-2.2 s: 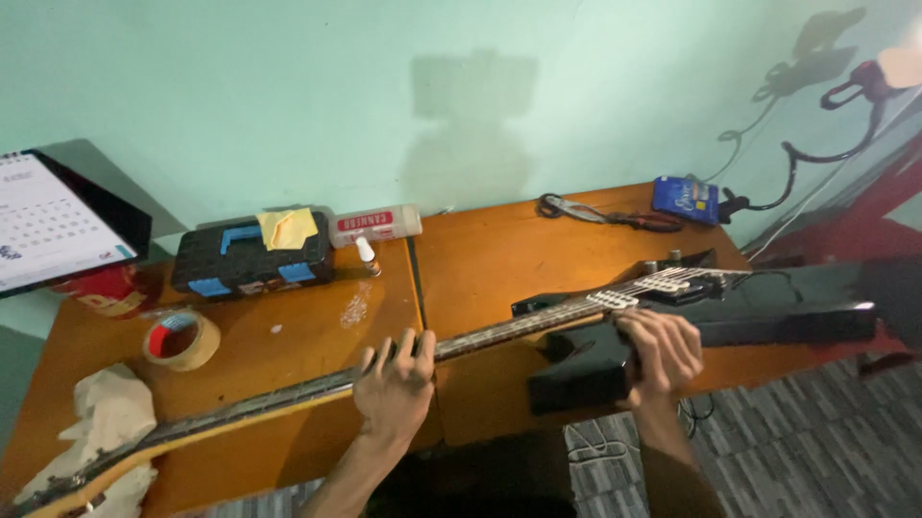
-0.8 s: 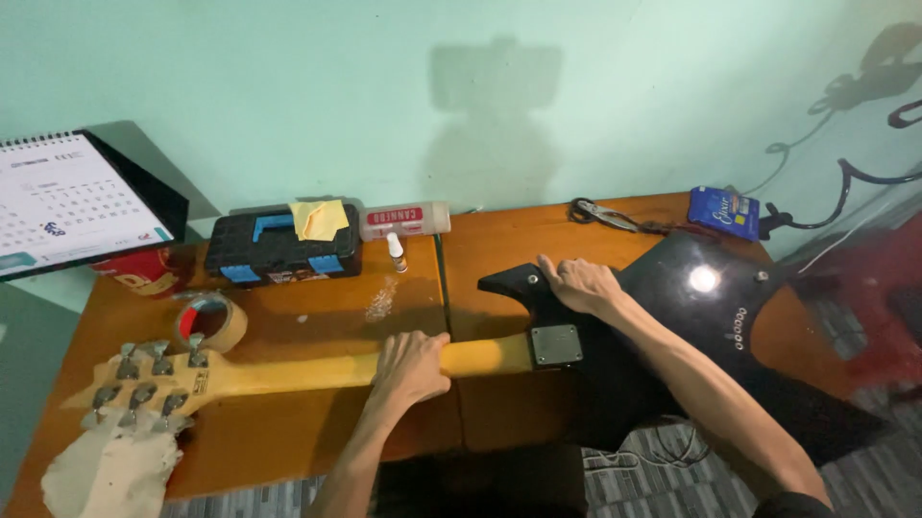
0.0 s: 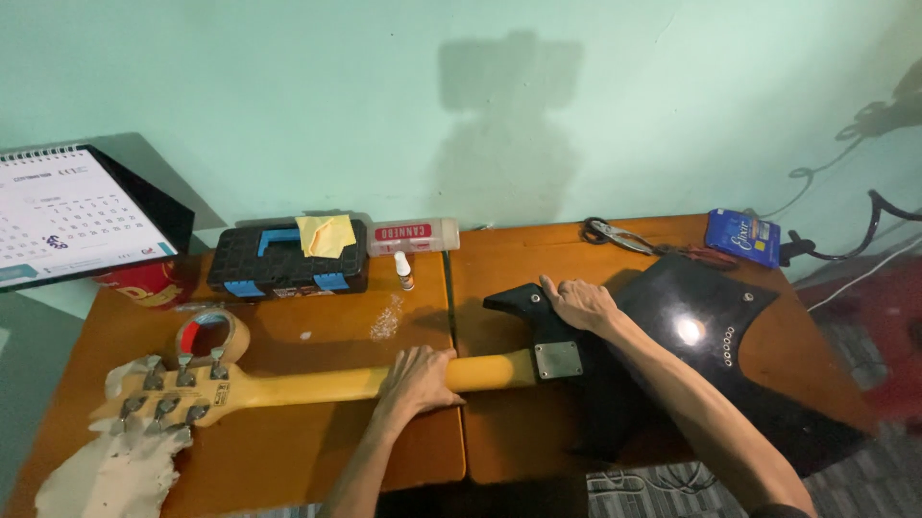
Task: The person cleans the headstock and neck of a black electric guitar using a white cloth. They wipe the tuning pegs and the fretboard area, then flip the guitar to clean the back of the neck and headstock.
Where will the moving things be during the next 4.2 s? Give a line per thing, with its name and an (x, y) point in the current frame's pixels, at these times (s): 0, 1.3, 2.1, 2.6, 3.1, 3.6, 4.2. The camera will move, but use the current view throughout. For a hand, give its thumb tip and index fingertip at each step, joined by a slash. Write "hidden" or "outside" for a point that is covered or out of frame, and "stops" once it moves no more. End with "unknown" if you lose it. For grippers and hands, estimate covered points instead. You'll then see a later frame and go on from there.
black electric guitar: (507, 370) (520, 362) (504, 373) (454, 384) stops
small spray bottle: (403, 272) (403, 272) (403, 272) (394, 272) (363, 388) (373, 405) (379, 383)
left hand: (458, 402)/(453, 365) (478, 388)/(468, 356) (473, 394)/(455, 380) (418, 363)/(415, 354) (325, 386)/(336, 357) (253, 401)/(276, 373) (269, 443)/(276, 425)
right hand: (542, 277)/(566, 313) (568, 284)/(575, 278) (527, 277)/(542, 278) (375, 279)/(382, 273) (358, 407)/(357, 397) (359, 411)/(354, 376) (386, 388)/(360, 354)

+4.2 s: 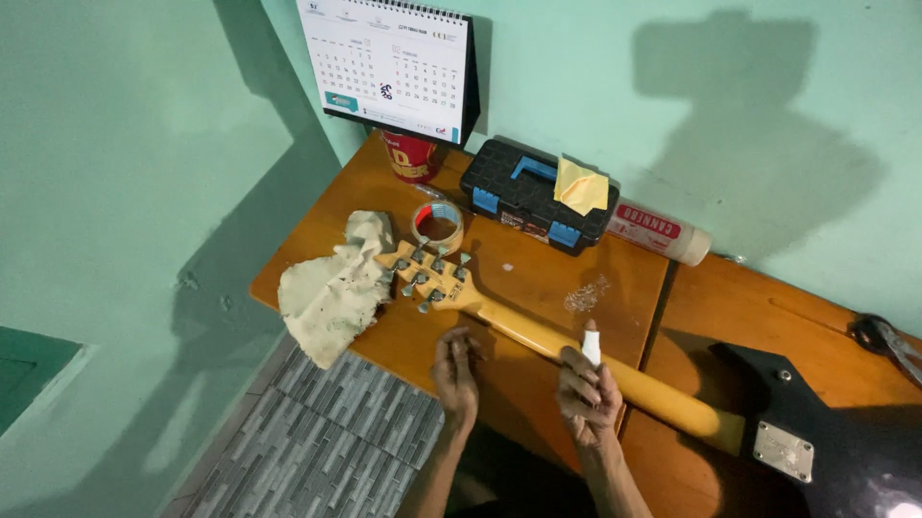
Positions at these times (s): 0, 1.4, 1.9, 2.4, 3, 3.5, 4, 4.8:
white cloth: (336, 294) (336, 294) (336, 294) (336, 294) (321, 294) (335, 335) (543, 432) (615, 431)
small spray bottle: (591, 360) (687, 432) (640, 421) (647, 305) (640, 259) stops
left hand: (457, 345)/(469, 335) (577, 372)/(590, 357) (656, 393)/(668, 391) (602, 327)/(615, 294) (366, 296)/(340, 270) (316, 333)/(305, 305) (517, 410)/(518, 399) (572, 384)/(598, 394)
right hand: (604, 370)/(590, 323) (674, 431)/(709, 399) (626, 415)/(669, 381) (630, 322)/(664, 288) (620, 268)/(633, 253) (622, 326)/(668, 297) (584, 384)/(578, 372) (660, 417)/(670, 380)

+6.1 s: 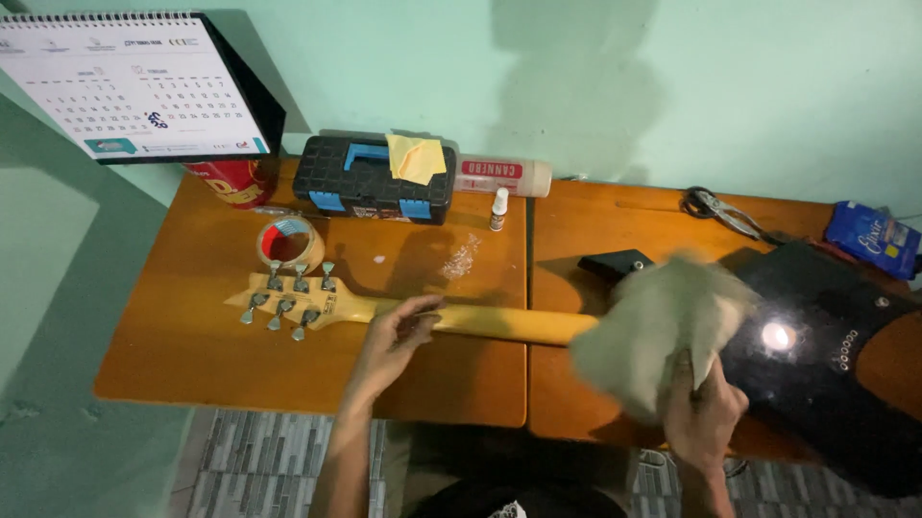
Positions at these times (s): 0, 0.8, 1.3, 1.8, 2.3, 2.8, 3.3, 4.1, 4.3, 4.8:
white cloth: (660, 331) (564, 322) (515, 312) (371, 297) (571, 326) (379, 291) (555, 317) (422, 303) (552, 309) (394, 295)
left hand: (436, 326)/(445, 304) (229, 326)/(215, 313) (228, 308)/(233, 290) (228, 306)/(236, 291) (229, 307)/(240, 300) stops
right hand: (669, 361)/(666, 363) (537, 352)/(525, 304) (495, 341)/(475, 308) (342, 325)/(335, 284) (556, 355)/(540, 315) (369, 325)/(342, 295) (548, 353)/(528, 315) (438, 338)/(408, 318) (554, 353)/(536, 313) (413, 330)/(375, 306)

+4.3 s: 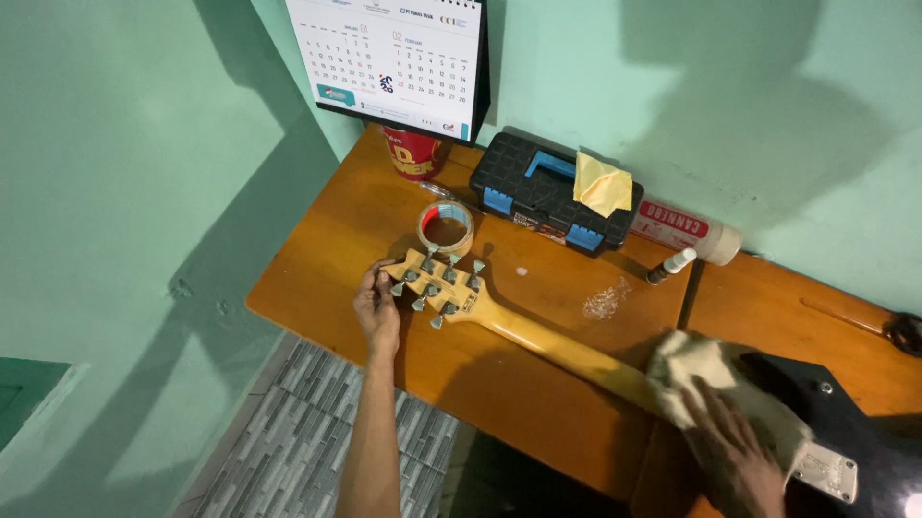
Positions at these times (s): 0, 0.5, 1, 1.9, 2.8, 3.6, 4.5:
white cloth: (720, 403) (550, 325) (679, 379) (546, 335) (534, 329) (686, 393) (476, 293)
right hand: (680, 437)/(675, 387) (536, 353)/(511, 318) (641, 408)/(641, 369) (548, 368)/(536, 328) (520, 373)/(522, 330) (683, 447)/(676, 398) (476, 324)/(459, 286)

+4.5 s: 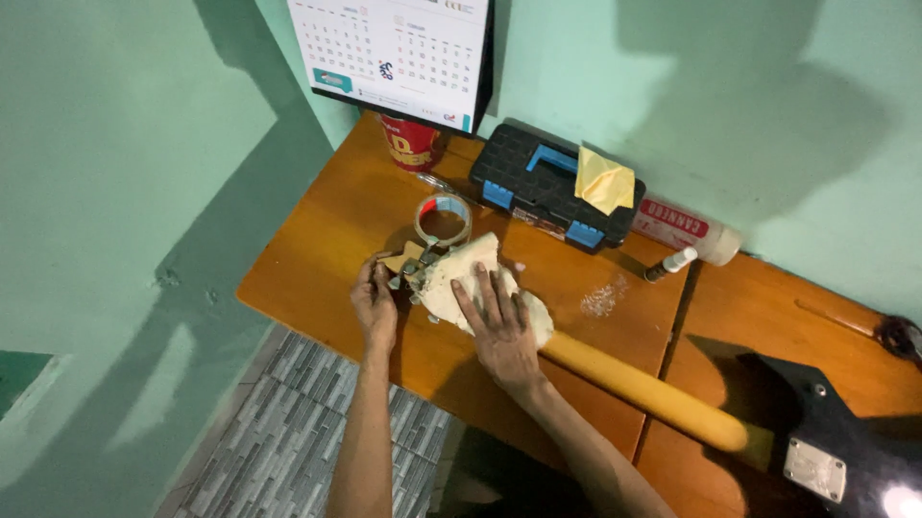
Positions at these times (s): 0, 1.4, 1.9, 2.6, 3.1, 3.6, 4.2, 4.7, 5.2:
white cloth: (475, 292) (514, 329) (675, 421) (510, 328) (619, 392) (694, 429) (493, 324) (703, 435) (572, 366)
right hand: (475, 323)/(459, 285) (514, 357)/(491, 338) (697, 465)/(671, 420) (479, 333)/(491, 295) (627, 412)/(614, 365) (697, 441)/(689, 393) (472, 326)/(487, 287) (710, 460)/(705, 403) (564, 388)/(555, 338)

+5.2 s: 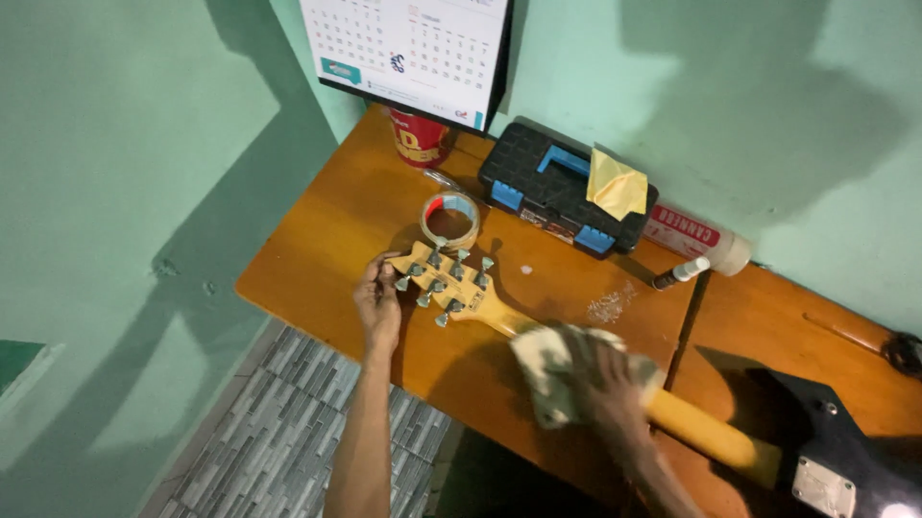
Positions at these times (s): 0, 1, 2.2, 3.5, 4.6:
black electric guitar: (732, 449) (711, 444) (700, 443) (710, 446) (728, 459)
white cloth: (576, 371) (524, 339) (472, 317) (530, 320) (545, 313)
right hand: (567, 393)/(560, 342) (507, 345)/(514, 304) (467, 357)/(481, 295) (550, 369)/(509, 325) (513, 320)/(522, 302)

